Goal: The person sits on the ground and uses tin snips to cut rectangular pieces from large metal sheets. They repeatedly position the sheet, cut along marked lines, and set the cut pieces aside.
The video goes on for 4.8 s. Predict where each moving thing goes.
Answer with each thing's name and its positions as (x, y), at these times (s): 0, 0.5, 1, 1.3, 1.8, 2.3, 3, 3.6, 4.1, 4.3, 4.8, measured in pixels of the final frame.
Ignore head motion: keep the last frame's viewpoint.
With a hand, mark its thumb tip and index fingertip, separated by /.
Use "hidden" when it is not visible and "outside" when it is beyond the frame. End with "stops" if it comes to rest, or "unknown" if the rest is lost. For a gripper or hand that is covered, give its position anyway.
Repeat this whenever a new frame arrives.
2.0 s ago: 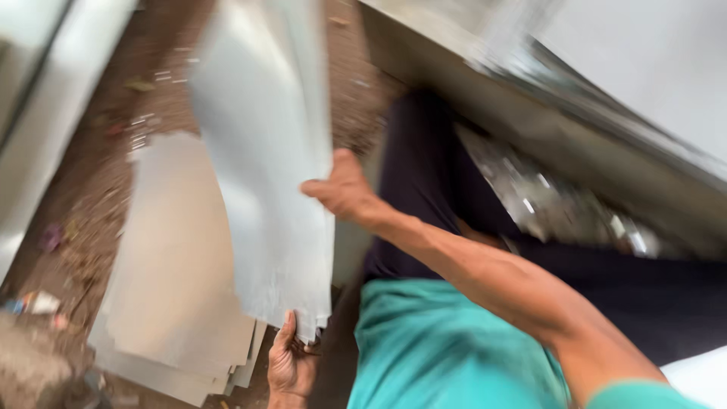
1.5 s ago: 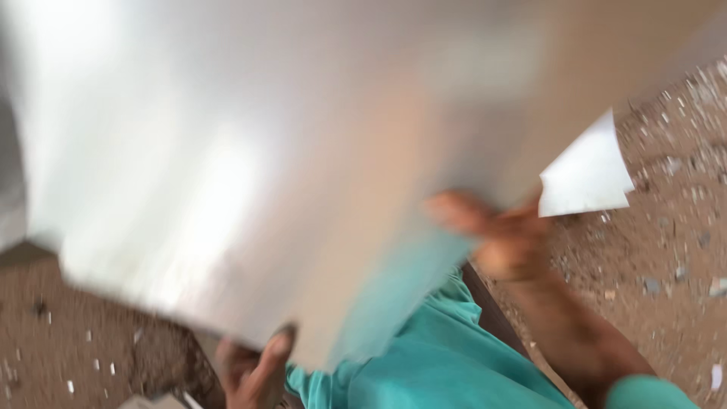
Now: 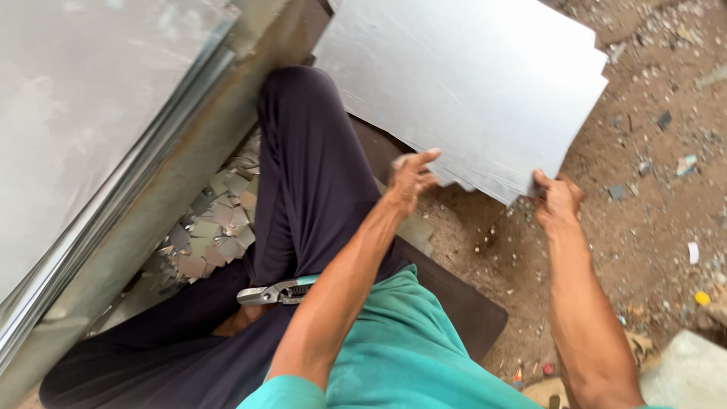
notched metal sheet: (466, 91) (446, 92) (466, 90) (537, 170) (558, 183) (523, 167) stops
large scribed metal sheet: (80, 102) (80, 102) (80, 102) (80, 102) (80, 102) (80, 102) (235, 149) (258, 152) (265, 153) (265, 150) (274, 298)
teal-handled tin snips: (282, 293) (282, 293) (282, 293) (282, 293) (282, 293) (317, 290) (289, 301) (248, 339) (257, 327) (266, 325) (307, 279)
left hand: (435, 145)/(423, 153) (422, 152)/(422, 153) (437, 177)/(437, 165) (427, 228)/(444, 192) (445, 200)/(451, 175) unknown
right hand: (532, 171)/(536, 167) (520, 171)/(516, 166) (535, 169)/(534, 153) (597, 247)/(603, 239) (508, 234)/(540, 221) (341, 319)/(339, 290) (326, 357)/(316, 350) (276, 397)/(275, 352) (294, 362)/(298, 357) (300, 360)/(305, 357) (340, 345)/(328, 311)

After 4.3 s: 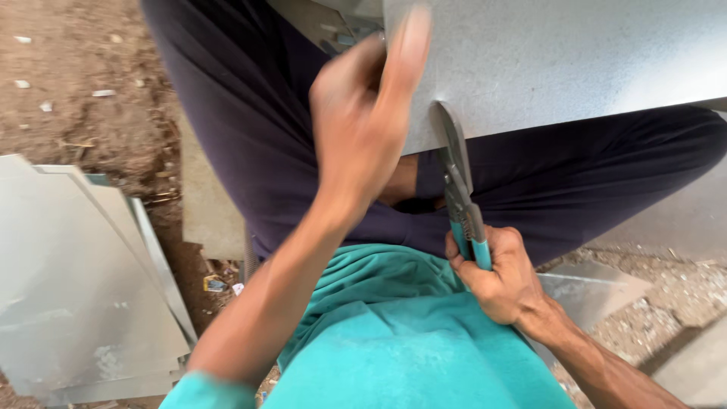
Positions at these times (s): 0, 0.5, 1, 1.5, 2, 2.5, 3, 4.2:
large scribed metal sheet: (551, 62) (311, 69) (301, 77) (313, 54) (354, 76) (533, 64) (526, 72) (298, 82)
teal-handled tin snips: (459, 191) (535, 218) (542, 198) (565, 204) (524, 225) (450, 205) (430, 183) (533, 180)
left hand: (421, 29)/(404, 89) (514, 145)/(508, 137) (525, 148)/(516, 135) (588, 104)/(555, 110) (368, 118)/(384, 93) (374, 141)/(380, 131) (374, 145)/(379, 135) (524, 127)/(519, 111)
right hand: (462, 259)/(456, 256) (498, 292)/(480, 244) (505, 278)/(489, 231) (541, 254)/(541, 244) (508, 274)/(503, 268) (462, 297)/(431, 246) (456, 272)/(435, 244) (485, 255)/(478, 209)

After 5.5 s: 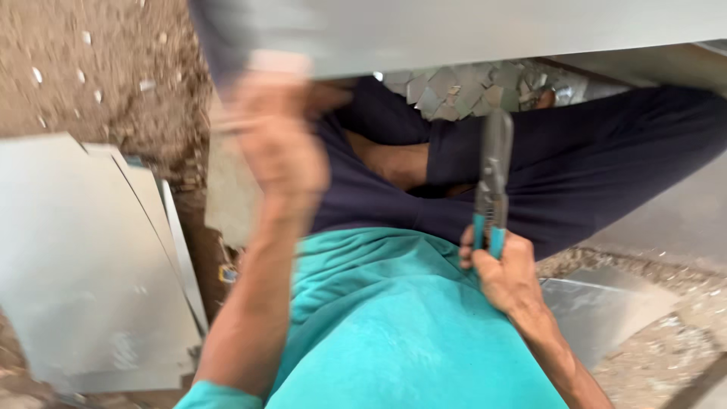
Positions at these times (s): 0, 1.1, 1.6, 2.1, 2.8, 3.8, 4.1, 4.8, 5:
large scribed metal sheet: (454, 32) (487, 37) outside (375, 26) (410, 17) (517, 20) (503, 14) (525, 37) (397, 14)
teal-handled tin snips: (492, 191) (434, 146) (515, 183) (523, 166) (533, 170) (447, 147) (453, 130) (487, 168) (540, 180)
left hand: (275, 57)/(283, 49) (387, 72)/(377, 77) (464, 35)/(446, 85) (520, 105)/(519, 92) (582, 70)/(556, 77) (393, 61)/(394, 52) (396, 59)/(396, 49) outside/(446, 9) (514, 78)/(509, 85)
right hand: (478, 254)/(463, 240) (434, 230)/(421, 222) (503, 249)/(488, 208) (488, 242)/(480, 192) (524, 226)/(527, 218) (441, 243)/(419, 193) (449, 231)/(427, 183) (491, 232)/(472, 204) (492, 245)/(487, 200)

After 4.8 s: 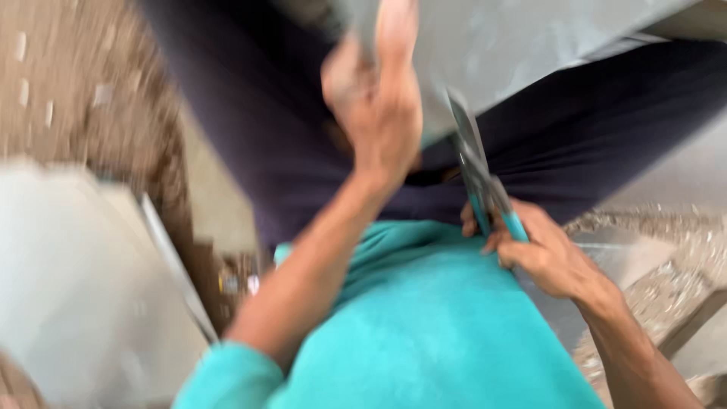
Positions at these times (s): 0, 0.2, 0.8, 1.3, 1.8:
large scribed metal sheet: (511, 48) (366, 26) (360, 41) (372, 41) outside
teal-handled tin snips: (479, 176) (535, 180) (521, 166) (517, 166) (464, 179)
left hand: (426, 12)/(420, 21) (501, 83)/(494, 86) (534, 99)/(532, 80) (536, 112)/(535, 94) (495, 106)/(488, 62)
right hand: (491, 245)/(468, 215) (492, 254)/(482, 203) (481, 244)/(473, 191) (491, 224)/(491, 215) (476, 236)/(512, 202)

